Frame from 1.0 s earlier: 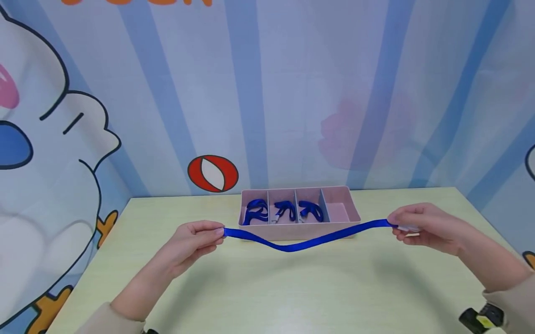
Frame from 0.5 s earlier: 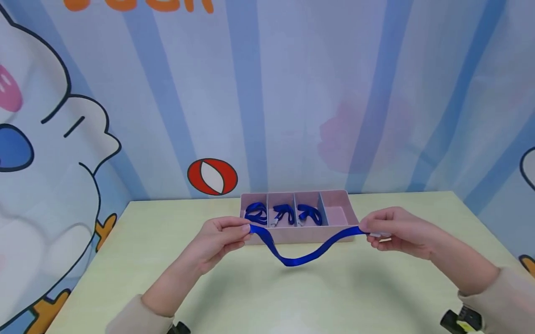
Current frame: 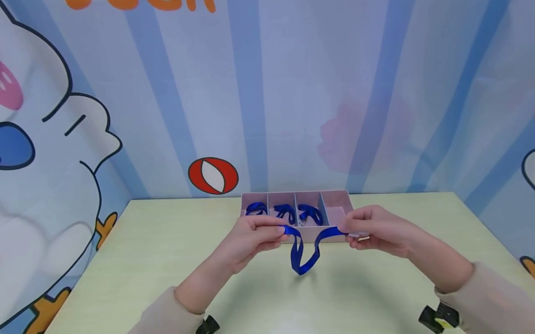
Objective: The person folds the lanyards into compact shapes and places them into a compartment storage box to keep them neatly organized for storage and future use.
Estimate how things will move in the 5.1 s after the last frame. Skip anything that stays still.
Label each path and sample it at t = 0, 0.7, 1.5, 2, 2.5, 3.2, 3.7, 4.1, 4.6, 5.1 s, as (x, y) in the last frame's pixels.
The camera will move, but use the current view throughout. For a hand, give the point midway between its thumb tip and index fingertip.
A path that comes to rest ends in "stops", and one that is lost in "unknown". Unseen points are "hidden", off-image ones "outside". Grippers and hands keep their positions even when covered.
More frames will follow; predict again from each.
blue lanyard: (308, 263) (324, 261) (316, 251) (318, 243) (314, 244) (326, 254) (322, 251) (320, 246) (317, 247) (316, 247)
left hand: (283, 223) (308, 230) (307, 227) (300, 226) (289, 221) (277, 240) (270, 247) (272, 244) stops
right hand: (334, 224) (308, 231) (308, 227) (310, 234) (327, 257) (372, 253) (360, 237) (361, 236) (350, 229) (351, 234)

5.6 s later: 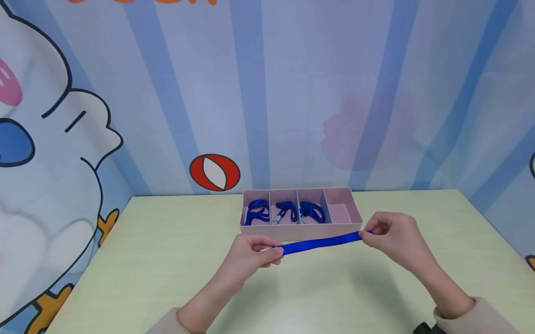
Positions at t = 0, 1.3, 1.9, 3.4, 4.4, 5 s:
left hand: (281, 240) (302, 238) (311, 237) (305, 234) (307, 244) (297, 244)
right hand: (356, 230) (333, 233) (318, 237) (322, 234) (335, 220) (337, 246)

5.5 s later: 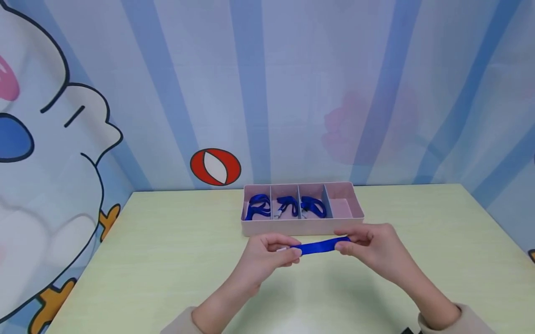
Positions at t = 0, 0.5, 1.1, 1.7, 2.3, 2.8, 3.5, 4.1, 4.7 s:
blue lanyard: (319, 247) (322, 245) (324, 242) (321, 239) (320, 236) (318, 235) (322, 239) stops
left hand: (297, 240) (302, 239) (313, 236) (313, 234) (316, 234) (316, 234) (313, 234) (314, 239) (313, 238)
right hand: (329, 235) (332, 236) (331, 235) (318, 234) (317, 234) (315, 235) (323, 226) stops

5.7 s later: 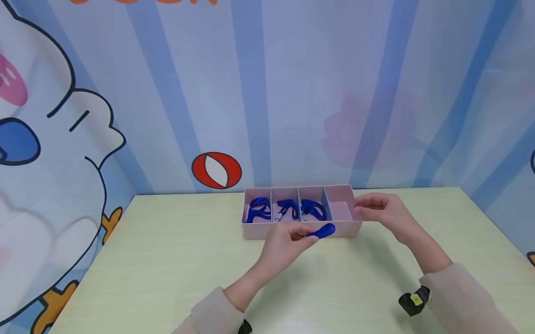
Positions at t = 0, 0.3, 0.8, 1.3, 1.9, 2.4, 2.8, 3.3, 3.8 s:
blue lanyard: (323, 231) (323, 226) (324, 218) (333, 209) (343, 199) (341, 194) (350, 200) (348, 208) (348, 208)
left hand: (314, 230) (314, 225) (315, 218) (325, 209) (334, 200) (335, 194) (339, 200) stops

